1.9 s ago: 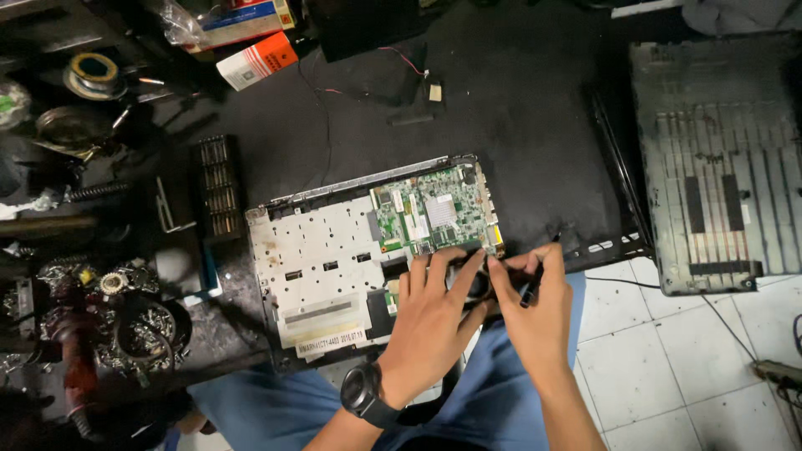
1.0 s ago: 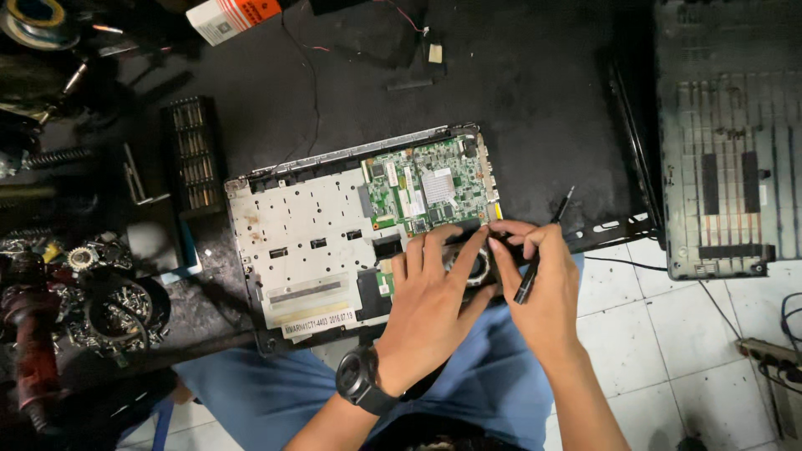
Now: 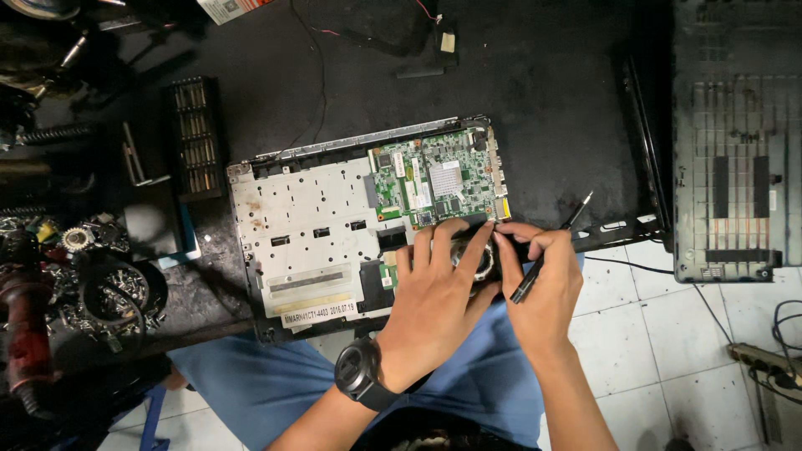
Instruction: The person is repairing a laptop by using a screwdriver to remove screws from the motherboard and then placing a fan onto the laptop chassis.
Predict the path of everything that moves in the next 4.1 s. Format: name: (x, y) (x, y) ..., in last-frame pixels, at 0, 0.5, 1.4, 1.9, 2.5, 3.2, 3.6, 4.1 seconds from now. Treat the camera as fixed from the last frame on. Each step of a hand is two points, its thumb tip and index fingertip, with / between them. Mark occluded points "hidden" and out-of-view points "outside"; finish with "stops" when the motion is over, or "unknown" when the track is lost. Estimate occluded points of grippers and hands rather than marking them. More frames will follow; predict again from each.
black precision screwdriver: (550, 248) (546, 250) (545, 249) (544, 245) (543, 212) (545, 245) (569, 299) (561, 301)
left hand: (495, 282)/(489, 227) (493, 283)/(488, 225) (480, 223)/(479, 215) (479, 222)/(479, 218) (479, 221)/(473, 223) (484, 225)/(485, 215) (400, 354)/(407, 341) (308, 350)/(327, 332)
right hand: (504, 237)/(534, 259) (503, 234)/(530, 261) (501, 237)/(531, 263) (501, 238)/(532, 260) (502, 225)/(530, 232) (510, 225)/(538, 237) (522, 290)/(556, 304) (519, 287)/(549, 303)

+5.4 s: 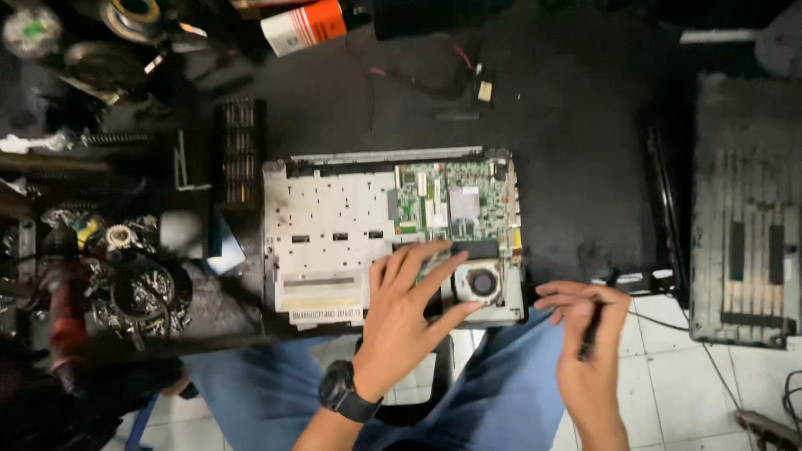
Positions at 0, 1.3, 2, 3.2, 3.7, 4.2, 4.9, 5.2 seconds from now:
black precision screwdriver: (597, 319) (576, 56) (596, 75) (577, 292) (574, 292) (573, 314) (569, 314) (565, 317)
left hand: (475, 303)/(467, 255) (473, 287)/(462, 259) (473, 290)/(461, 255) (466, 285)/(455, 254) (466, 284)/(455, 255) (471, 292)/(457, 255) stops
right hand: (584, 302)/(577, 303) (581, 23)/(568, 58) (604, 45)/(597, 69) (579, 271)/(563, 290) (574, 270)/(560, 294) (565, 291)/(565, 308) (559, 297)/(572, 311) (553, 298)/(561, 312)

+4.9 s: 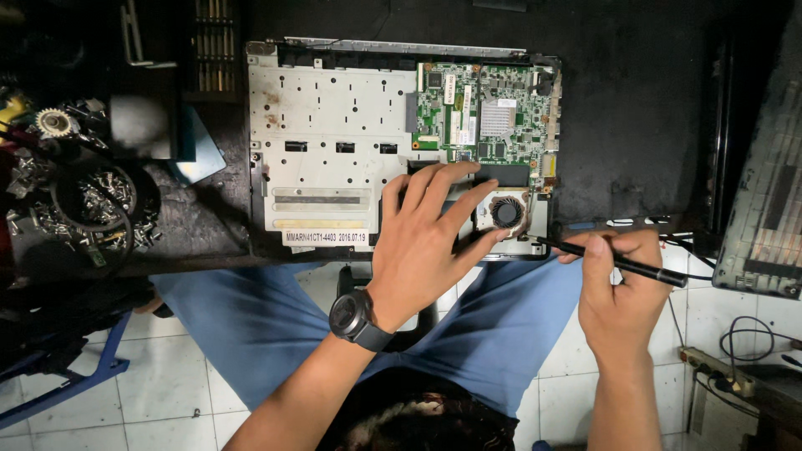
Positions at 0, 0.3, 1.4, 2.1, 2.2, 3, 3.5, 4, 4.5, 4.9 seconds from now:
black precision screwdriver: (608, 259) (604, 262) (612, 269) (602, 271) (602, 272) (599, 279) (584, 247) (590, 237) (589, 264) (562, 255)
left hand: (503, 229)/(491, 185) (502, 229)/(491, 183) (500, 229)/(487, 183) (500, 229)/(487, 183) (501, 229)/(486, 183) (502, 230)/(487, 184) (499, 235)/(486, 187) (518, 267)/(529, 228) (553, 258)/(557, 243) (547, 249)/(548, 235)
right hand: (599, 240)/(610, 257) (594, 240)/(599, 256) (607, 257)/(606, 256) (599, 259)/(604, 264) (597, 260)/(604, 265) (583, 264)/(589, 267) (534, 219)/(575, 269) (545, 207)/(574, 253) (621, 274)/(617, 253) (585, 272)/(589, 249)

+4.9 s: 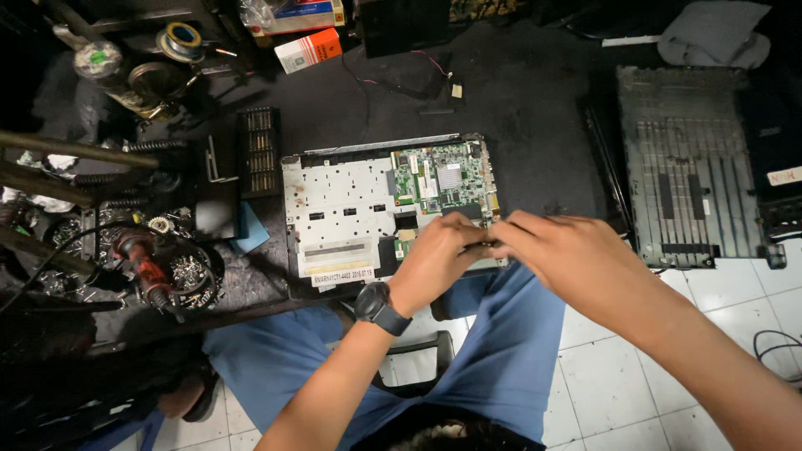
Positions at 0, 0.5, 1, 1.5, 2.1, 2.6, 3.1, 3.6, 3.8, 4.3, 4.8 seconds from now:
black precision screwdriver: (494, 244) hidden hidden hidden hidden hidden (545, 232) (548, 236) (540, 232) (479, 238) (470, 238)
left hand: (495, 252)/(495, 244) (471, 253)/(471, 221) (471, 253)/(473, 218) (473, 255)/(468, 225) (473, 256)/(468, 221) (472, 256)/(468, 221) (417, 262)/(410, 219) (281, 339)/(281, 330) (301, 316)/(281, 288) (303, 306)/(289, 295) (305, 307)/(287, 300)
right hand: (509, 252)/(509, 238) (523, 245)/(510, 249) (508, 248)/(524, 255) (504, 240)/(503, 250) (509, 234)/(519, 246) (498, 252)/(513, 249) (551, 237)/(553, 231) (510, 262)/(530, 263) (502, 258)/(521, 263) (463, 257)/(473, 237) (459, 263)/(483, 243)

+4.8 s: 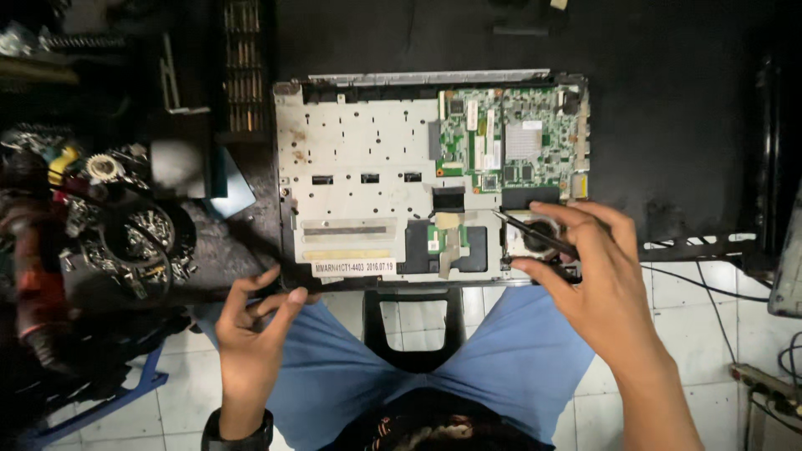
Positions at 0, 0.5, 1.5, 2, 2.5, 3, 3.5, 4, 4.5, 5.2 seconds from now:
black precision screwdriver: (539, 237) (539, 242) (656, 242) (645, 248) (528, 258) (543, 249) (547, 240) (561, 229) (594, 182) (636, 123)
right hand: (516, 270)/(558, 249) (529, 268)/(535, 225) (623, 252)/(625, 227) (625, 259)/(622, 275) (528, 267)/(550, 243) (529, 262)/(549, 253) (526, 264)/(571, 270) (528, 262)/(572, 273) (554, 272)/(591, 212) (639, 153)/(664, 148)

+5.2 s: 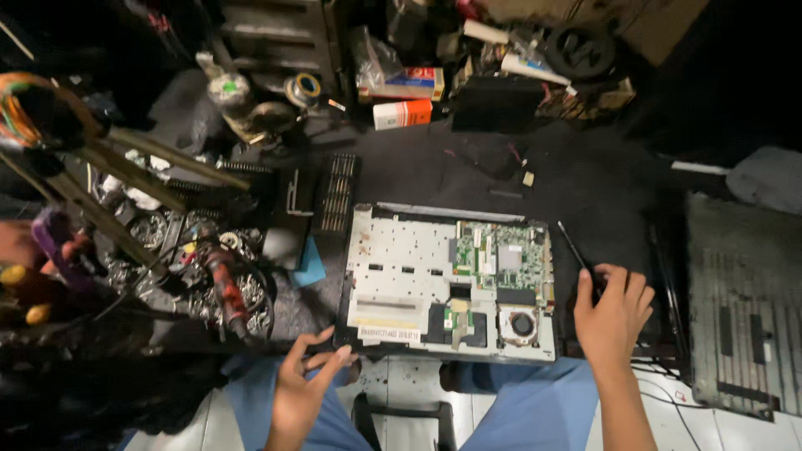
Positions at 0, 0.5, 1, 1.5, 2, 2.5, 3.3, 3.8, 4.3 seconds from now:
flat black laptop battery with white labels: (495, 104) (495, 104) (494, 109) (615, 129) (442, 309) (384, 303) (393, 291) (393, 302) (406, 356)
left hand: (343, 350)/(333, 344) (345, 346)/(335, 339) (341, 354)/(322, 356) (342, 350)/(323, 351) (345, 350)/(331, 344) (342, 352)/(335, 333) (344, 353)/(336, 331) (345, 355)/(335, 332) (398, 397)/(405, 363)
right hand: (585, 276)/(600, 275) (543, 188)/(549, 183) (496, 103)/(505, 80) (673, 169)/(661, 120) (457, 293)/(459, 258) (386, 289)/(372, 270) (395, 273)/(381, 248) (396, 282)/(388, 258) (433, 322)/(422, 290)

